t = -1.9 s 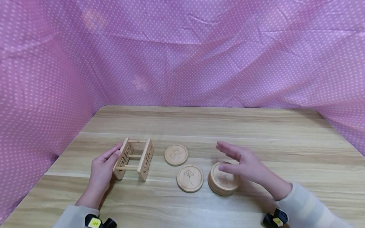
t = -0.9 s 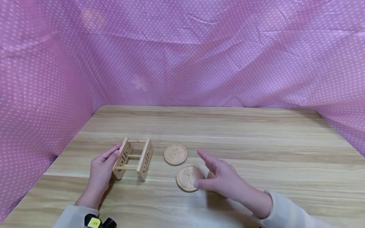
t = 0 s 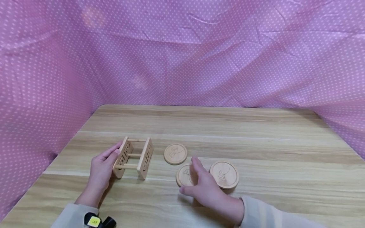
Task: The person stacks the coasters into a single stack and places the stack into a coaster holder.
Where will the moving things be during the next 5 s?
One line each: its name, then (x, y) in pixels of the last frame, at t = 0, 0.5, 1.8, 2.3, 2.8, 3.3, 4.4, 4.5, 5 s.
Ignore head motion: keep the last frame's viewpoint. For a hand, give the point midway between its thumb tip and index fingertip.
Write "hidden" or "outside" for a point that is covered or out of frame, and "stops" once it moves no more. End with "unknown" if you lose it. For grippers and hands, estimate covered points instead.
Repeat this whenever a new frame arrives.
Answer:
round wooden coaster with ginkgo leaf engraving: (188, 176) (188, 176) (186, 178) (184, 179) (184, 174) (188, 169) (206, 164) (208, 164) (213, 165)
right hand: (184, 171) (182, 171) (182, 176) (181, 176) (181, 173) (184, 167) (201, 163) (202, 163) (208, 163)

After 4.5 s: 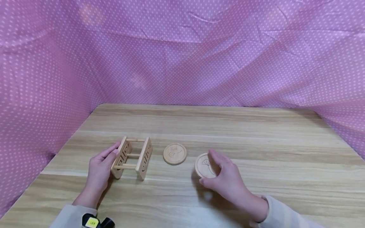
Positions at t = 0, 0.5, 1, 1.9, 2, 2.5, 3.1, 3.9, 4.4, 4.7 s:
round wooden coaster with ginkgo leaf engraving: (208, 165) (213, 167) (218, 168) (224, 172) stops
right hand: (202, 164) (208, 164) (213, 166) (217, 169) (217, 169) (217, 169) (216, 165) (200, 156) (188, 155) (182, 154)

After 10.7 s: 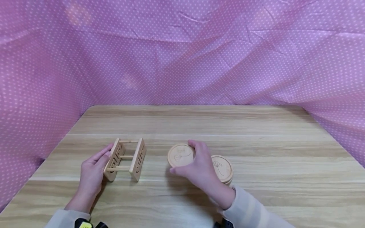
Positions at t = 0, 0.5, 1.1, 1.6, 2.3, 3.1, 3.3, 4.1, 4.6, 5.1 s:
round wooden coaster with flower engraving: (181, 156) (191, 159) (209, 163) (219, 165) stops
left hand: (110, 147) (110, 147) (110, 147) (110, 147) (110, 145) (109, 145) (108, 145) (158, 153) (193, 175) (202, 174)
right hand: (177, 155) (188, 159) (204, 164) (214, 165) stops

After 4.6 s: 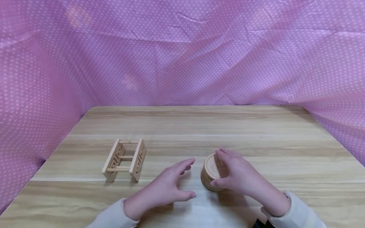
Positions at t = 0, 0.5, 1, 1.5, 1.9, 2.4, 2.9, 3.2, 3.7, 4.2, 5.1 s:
stack of round wooden coasters: (216, 173) (216, 173) (216, 173) (216, 171) (216, 171) (216, 171) (216, 171) (215, 171) (216, 170) (214, 169) (203, 173)
left hand: (193, 175) (202, 174) (208, 172) (211, 174) (212, 172) (213, 173) (213, 175) (211, 175) (210, 173) (209, 171) (199, 172)
right hand: (211, 166) (212, 165) (212, 167) (212, 167) (212, 167) (212, 170) (212, 169) (212, 169) (213, 168) (214, 168) (202, 171)

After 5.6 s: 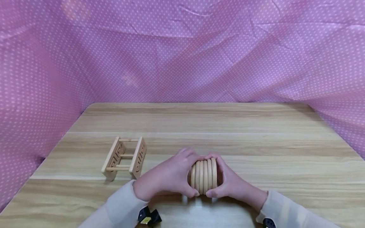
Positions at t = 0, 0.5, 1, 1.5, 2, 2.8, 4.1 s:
round wooden coaster with flower engraving: (214, 174) (214, 173) (215, 172) (216, 173) (213, 171) (198, 163) (153, 152)
stack of round wooden coasters: (204, 176) (204, 174) (204, 172) (205, 172) (202, 170) (186, 164) (140, 154)
left hand: (199, 175) (199, 172) (201, 170) (202, 172) (199, 171) (184, 165) (139, 154)
right hand: (203, 175) (202, 173) (202, 172) (202, 174) (200, 172) (184, 165) (139, 155)

